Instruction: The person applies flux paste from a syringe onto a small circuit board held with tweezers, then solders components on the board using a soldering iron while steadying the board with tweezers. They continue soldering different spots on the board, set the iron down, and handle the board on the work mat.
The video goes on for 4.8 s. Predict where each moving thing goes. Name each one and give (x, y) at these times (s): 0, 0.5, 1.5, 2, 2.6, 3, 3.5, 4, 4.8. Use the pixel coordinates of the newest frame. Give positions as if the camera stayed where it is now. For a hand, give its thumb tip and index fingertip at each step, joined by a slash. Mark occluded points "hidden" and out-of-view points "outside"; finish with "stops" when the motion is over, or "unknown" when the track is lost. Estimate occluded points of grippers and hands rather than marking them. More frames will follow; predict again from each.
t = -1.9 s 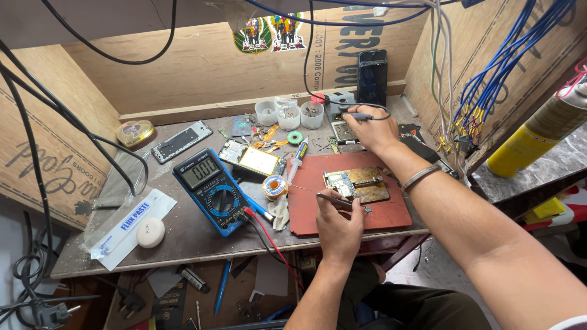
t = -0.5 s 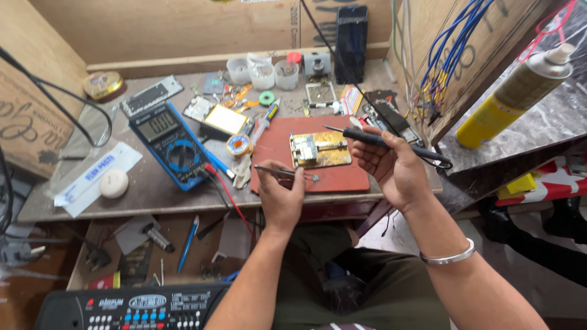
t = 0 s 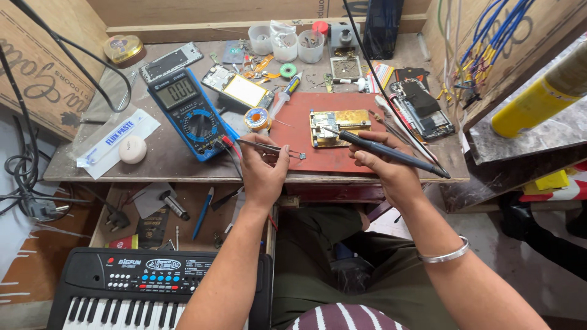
grey-blue soldering iron: (383, 150) (355, 156) (339, 154) (339, 152) (337, 152) (338, 152) (340, 153) (377, 162) (367, 173)
right hand: (362, 155)/(363, 136) (328, 146)/(337, 140) (316, 144)/(321, 133) (316, 145)/(322, 134) (314, 145)/(319, 132) (315, 145)/(321, 134) (319, 147)/(323, 135) (349, 159)/(346, 143) (335, 172)/(332, 161)

